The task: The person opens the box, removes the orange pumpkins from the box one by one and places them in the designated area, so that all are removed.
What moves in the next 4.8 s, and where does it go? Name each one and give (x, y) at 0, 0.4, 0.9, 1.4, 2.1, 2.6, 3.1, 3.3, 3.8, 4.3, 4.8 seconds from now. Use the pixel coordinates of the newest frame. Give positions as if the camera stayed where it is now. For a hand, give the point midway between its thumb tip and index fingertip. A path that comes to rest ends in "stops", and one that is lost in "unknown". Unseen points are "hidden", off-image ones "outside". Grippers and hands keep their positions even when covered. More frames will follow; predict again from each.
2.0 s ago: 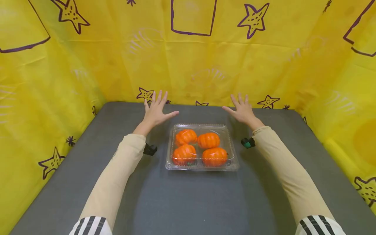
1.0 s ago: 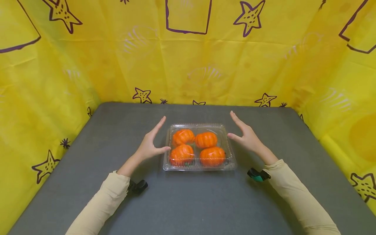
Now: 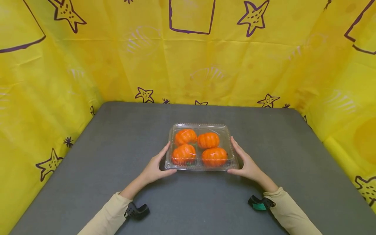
clear plastic clamshell box: (201, 148) (202, 148) (202, 147) (203, 147) (203, 147) (203, 145) (203, 143) (203, 140) (203, 134) stops
right hand: (228, 157) (228, 157) (227, 158) (228, 158) (229, 156) (230, 154) (233, 144) (234, 134) (233, 122) (227, 120) (225, 121)

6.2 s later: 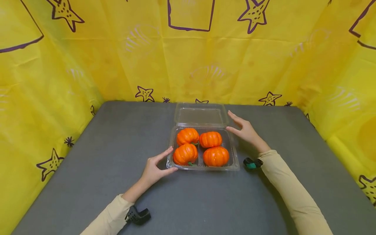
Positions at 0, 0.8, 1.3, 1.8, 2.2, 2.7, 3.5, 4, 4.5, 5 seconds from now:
right hand: (227, 121) (233, 134) (225, 144) (222, 156) (220, 159) (215, 160) (216, 160) (219, 156) (223, 152) (221, 151)

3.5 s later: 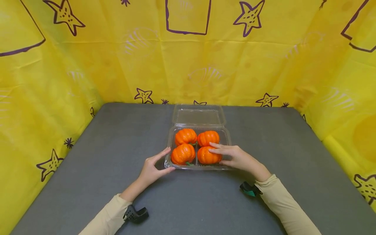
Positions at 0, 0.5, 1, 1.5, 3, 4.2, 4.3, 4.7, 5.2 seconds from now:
small orange pumpkin: (209, 155) (211, 152) (212, 150) (213, 152) (223, 144) (235, 136) (237, 135) (244, 132) (243, 137)
right hand: (212, 159) (216, 156) (219, 152) (218, 150) (227, 142) (240, 134) (242, 134) (249, 133) (248, 136)

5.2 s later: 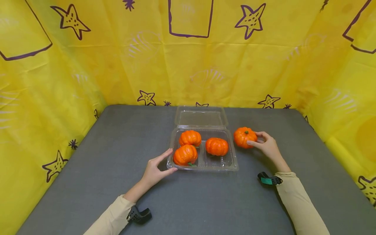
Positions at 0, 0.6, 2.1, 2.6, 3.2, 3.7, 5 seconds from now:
small orange pumpkin: (217, 147) (217, 147) (217, 147) (217, 147) (217, 147) (217, 147) (217, 138)
right hand: (250, 138) (250, 140) (256, 129) (243, 133) (225, 145) (219, 150) (218, 145)

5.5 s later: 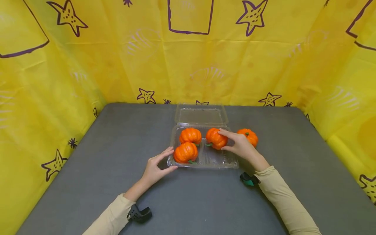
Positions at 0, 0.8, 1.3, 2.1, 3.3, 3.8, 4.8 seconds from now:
small orange pumpkin: (217, 138) (217, 140) (220, 141) (225, 139) (239, 130) (245, 129) (258, 126)
right hand: (219, 142) (222, 141) (224, 138) (229, 137) (244, 129) (252, 128) (266, 128)

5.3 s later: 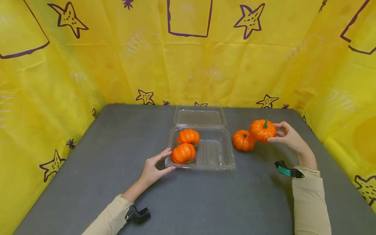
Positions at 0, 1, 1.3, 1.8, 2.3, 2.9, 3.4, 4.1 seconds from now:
small orange pumpkin: (263, 131) (271, 140) (269, 142) stops
right hand: (271, 135) (278, 142) (277, 144) (275, 146) (275, 144) (278, 139) (281, 127) (267, 124)

